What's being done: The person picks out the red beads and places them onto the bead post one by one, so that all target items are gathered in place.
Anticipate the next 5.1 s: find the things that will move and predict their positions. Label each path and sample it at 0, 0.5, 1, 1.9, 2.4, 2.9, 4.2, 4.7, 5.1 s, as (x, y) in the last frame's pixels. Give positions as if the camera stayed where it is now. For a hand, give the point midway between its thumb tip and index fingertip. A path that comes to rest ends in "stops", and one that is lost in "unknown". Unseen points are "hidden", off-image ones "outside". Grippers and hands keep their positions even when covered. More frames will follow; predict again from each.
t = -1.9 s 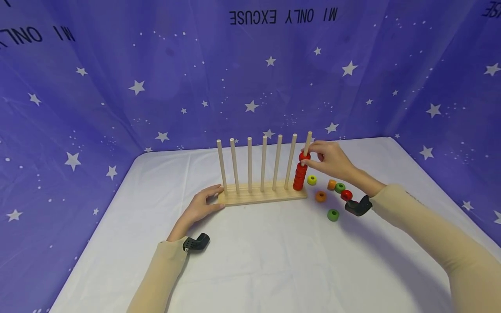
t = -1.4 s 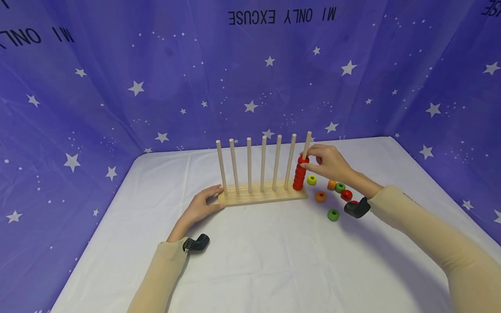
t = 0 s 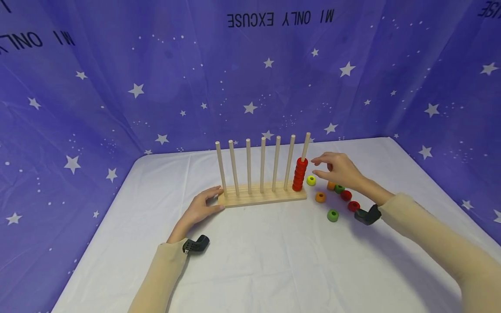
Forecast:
red wooden bead: (346, 196) (346, 196) (346, 196) (346, 196) (345, 196) (345, 195) (334, 179) (328, 171) (323, 161)
right hand: (313, 169) (328, 175) (337, 182) (346, 194) (346, 196) (345, 196) (334, 181) (330, 173) (324, 164)

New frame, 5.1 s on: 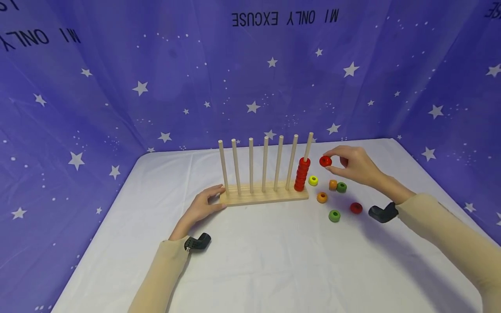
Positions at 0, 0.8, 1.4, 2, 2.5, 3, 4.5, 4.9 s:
red wooden bead: (326, 161) (315, 149) (313, 138) (311, 132) (311, 132) (310, 137) (306, 157) (305, 157)
right hand: (327, 164) (317, 151) (315, 141) (312, 133) (312, 135) (310, 141) (307, 158) (308, 159)

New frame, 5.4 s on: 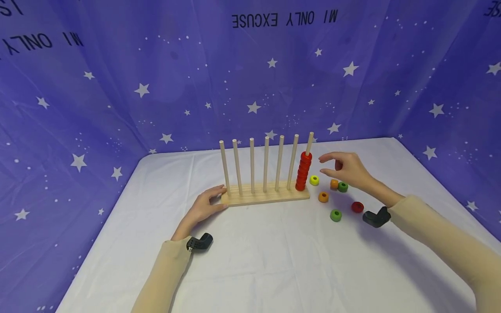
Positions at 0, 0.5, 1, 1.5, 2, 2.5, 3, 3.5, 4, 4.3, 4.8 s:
red wooden bead: (357, 207) (357, 207) (357, 207) (357, 207) (357, 207) (358, 207) (357, 206) (355, 198) (351, 186) (348, 180) (342, 170)
right hand: (320, 167) (336, 175) (348, 184) (354, 196) (356, 203) (357, 208) (355, 207) (354, 199) (350, 188) (346, 182) (343, 172)

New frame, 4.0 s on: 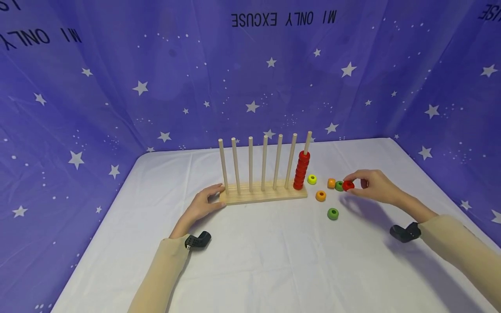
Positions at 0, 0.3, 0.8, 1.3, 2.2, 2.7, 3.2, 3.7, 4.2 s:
red wooden bead: (348, 185) (345, 179) (340, 169) (335, 157) (323, 140) (319, 134) (314, 130) (310, 133) (307, 140)
right hand: (347, 187) (344, 181) (340, 171) (334, 159) (322, 141) (318, 134) (312, 131) (308, 133) (306, 141)

